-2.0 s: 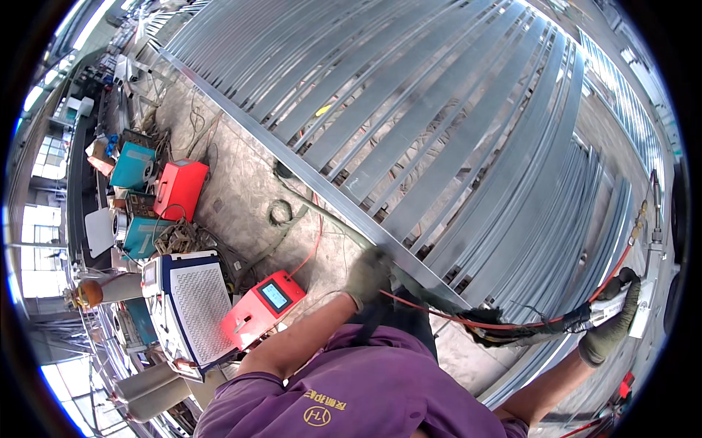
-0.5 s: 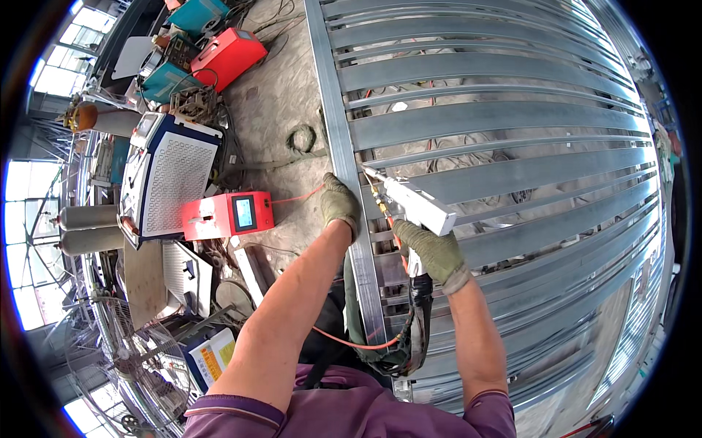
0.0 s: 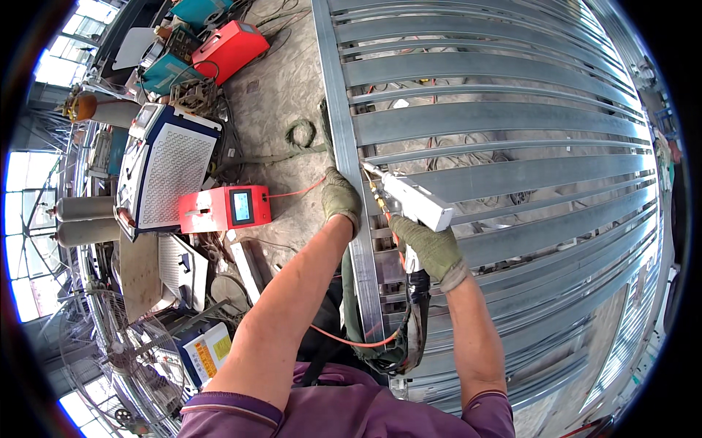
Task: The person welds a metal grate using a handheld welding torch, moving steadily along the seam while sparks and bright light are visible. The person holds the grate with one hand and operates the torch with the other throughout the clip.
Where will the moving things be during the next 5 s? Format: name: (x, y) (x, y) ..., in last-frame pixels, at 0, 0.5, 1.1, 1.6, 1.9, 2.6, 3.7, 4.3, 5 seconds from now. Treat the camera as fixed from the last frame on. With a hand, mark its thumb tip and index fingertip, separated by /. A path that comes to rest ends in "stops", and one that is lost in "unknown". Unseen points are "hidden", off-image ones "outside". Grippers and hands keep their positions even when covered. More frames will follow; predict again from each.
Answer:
white handheld welding torch with cable: (417, 203) (415, 202) (417, 204) (418, 208) (419, 209) (423, 231) (418, 233) (419, 237) (420, 241)
left hand: (333, 168)/(340, 180) (336, 167)/(343, 179) (334, 164)/(344, 179) (334, 163)/(342, 177) (333, 163)/(344, 176) (332, 164)/(339, 178) (351, 179)/(340, 177) stops
right hand: (395, 223)/(392, 215) (392, 226)/(393, 206) (393, 226)/(392, 211) (392, 227)/(393, 220) (395, 229)/(394, 217) (398, 252)/(399, 229) (393, 253)/(394, 233) (392, 257)/(396, 235) (394, 260)/(397, 241)

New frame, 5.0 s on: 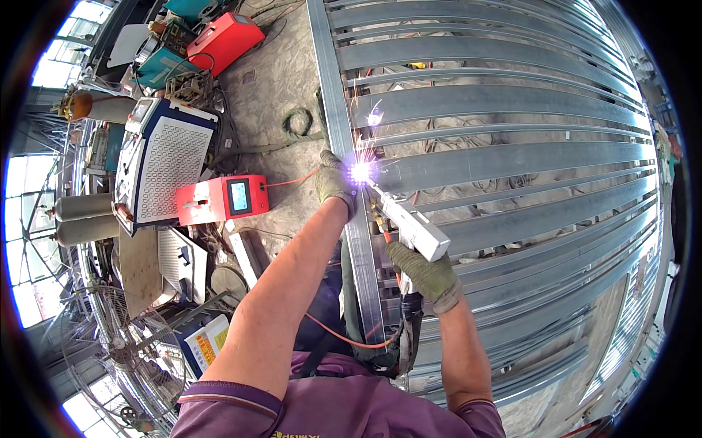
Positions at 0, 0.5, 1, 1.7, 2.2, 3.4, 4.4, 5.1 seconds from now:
white handheld welding torch with cable: (416, 229) (416, 232) (416, 236) (417, 241) (416, 245) (416, 251) (417, 258) (417, 265)
left hand: (344, 163)/(338, 164) (343, 161)/(339, 164) (342, 160)/(339, 164) (341, 158)/(340, 164) (340, 157)/(340, 163) (337, 153)/(341, 162) (339, 156)/(345, 164) (334, 152)/(337, 158)
right hand: (390, 249)/(392, 229) (391, 253)/(391, 235) (392, 256)/(393, 235) (391, 261)/(394, 240) (390, 264)/(394, 242) (390, 270)/(395, 248) (390, 275)/(396, 253) (391, 285)/(393, 269)

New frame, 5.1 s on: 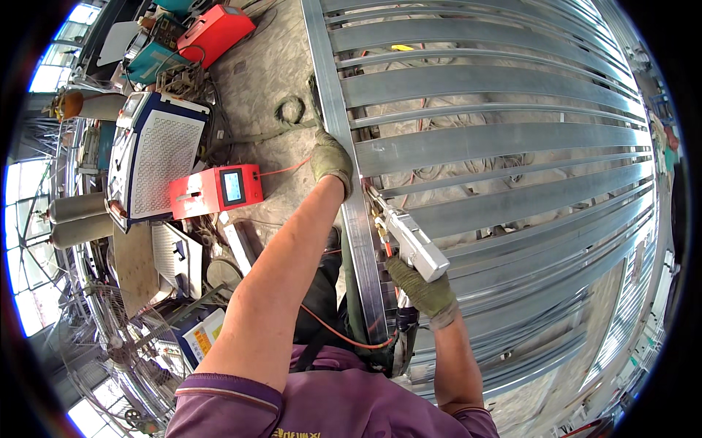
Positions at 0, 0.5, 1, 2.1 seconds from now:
white handheld welding torch with cable: (417, 246) (416, 262) stops
right hand: (391, 268)/(392, 251) (390, 284)/(393, 264) stops

